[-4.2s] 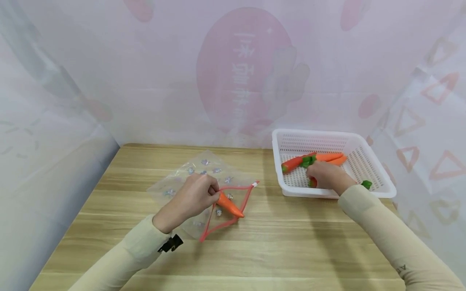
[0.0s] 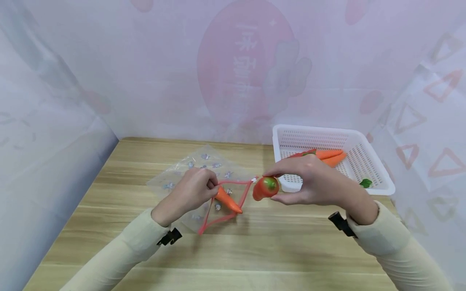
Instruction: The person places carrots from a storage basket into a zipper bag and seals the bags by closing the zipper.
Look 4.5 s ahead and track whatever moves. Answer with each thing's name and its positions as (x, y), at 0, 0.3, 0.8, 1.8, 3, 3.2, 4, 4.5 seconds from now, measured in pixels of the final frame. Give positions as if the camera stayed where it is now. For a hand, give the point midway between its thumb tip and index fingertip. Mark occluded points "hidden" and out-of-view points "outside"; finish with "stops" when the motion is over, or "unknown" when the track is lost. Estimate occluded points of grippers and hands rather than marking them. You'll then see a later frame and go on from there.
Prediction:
red chili pepper: (265, 188) (253, 191) (240, 195) (234, 192) (230, 194) stops
right hand: (263, 189) (252, 192) (237, 197) (233, 196) (231, 201) (234, 202) (266, 180) (281, 165)

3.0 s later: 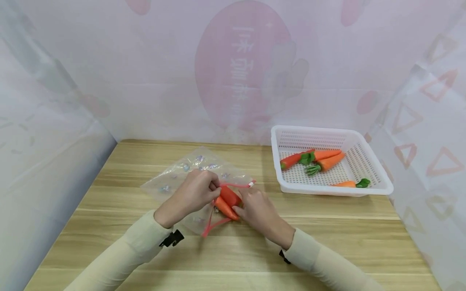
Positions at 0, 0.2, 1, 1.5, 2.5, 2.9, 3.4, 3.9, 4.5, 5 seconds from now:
right hand: (230, 202) (234, 203) (265, 181) (280, 166) (280, 167) (278, 166) (278, 166) (279, 166) (282, 165) (286, 160)

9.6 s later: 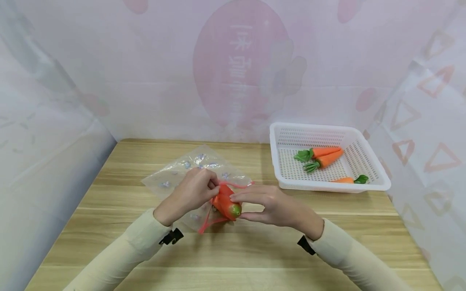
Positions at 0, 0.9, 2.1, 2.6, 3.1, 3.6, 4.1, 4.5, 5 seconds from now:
red chili pepper: (228, 206) (222, 204) (221, 195) stops
right hand: (231, 210) (224, 205) (227, 201) (237, 199) (258, 187) (282, 180) (307, 174) (319, 175) (331, 172)

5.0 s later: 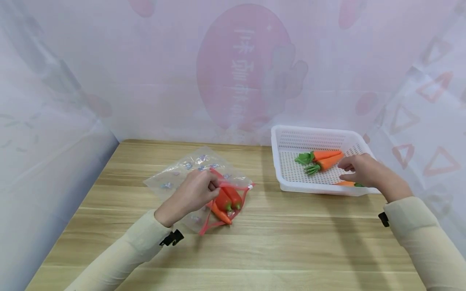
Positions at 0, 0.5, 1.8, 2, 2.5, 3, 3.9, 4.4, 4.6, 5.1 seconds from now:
orange carrot with green leaves: (346, 184) (346, 184) (333, 180) (332, 180) (330, 178) (331, 176) (329, 172) (326, 166) (324, 164) (318, 163)
right hand: (332, 175) (342, 180) (344, 183) (341, 184) (339, 182) (338, 177) (336, 171) (335, 166) (334, 164) (329, 163)

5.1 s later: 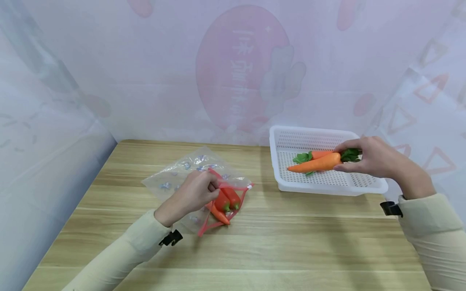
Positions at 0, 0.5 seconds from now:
orange carrot with green leaves: (317, 164) (302, 170)
right hand: (327, 163) (312, 168)

